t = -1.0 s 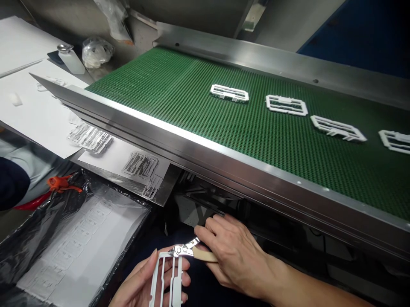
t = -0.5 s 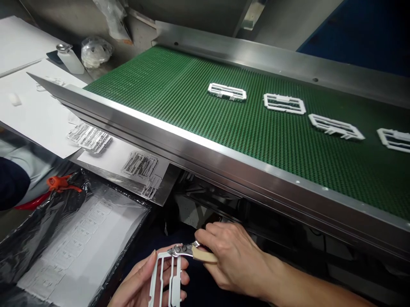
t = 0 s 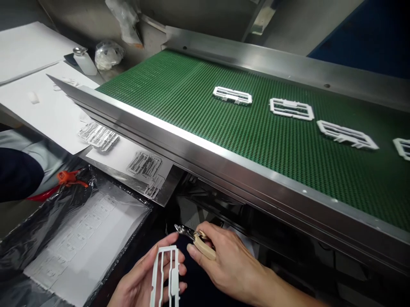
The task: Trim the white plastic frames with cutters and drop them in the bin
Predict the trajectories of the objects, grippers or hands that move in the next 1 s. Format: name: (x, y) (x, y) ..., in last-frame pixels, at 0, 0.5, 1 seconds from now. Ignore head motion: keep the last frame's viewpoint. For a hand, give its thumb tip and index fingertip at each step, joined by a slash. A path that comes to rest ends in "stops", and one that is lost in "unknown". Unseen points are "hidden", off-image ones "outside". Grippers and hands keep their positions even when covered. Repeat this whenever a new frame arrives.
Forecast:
white plastic frame: hidden (165, 269) (123, 292)
cutters with beige handles: (197, 240) (189, 270) (157, 290)
right hand: (192, 246)/(200, 247) (182, 283)/(185, 269) (148, 305)/(156, 285)

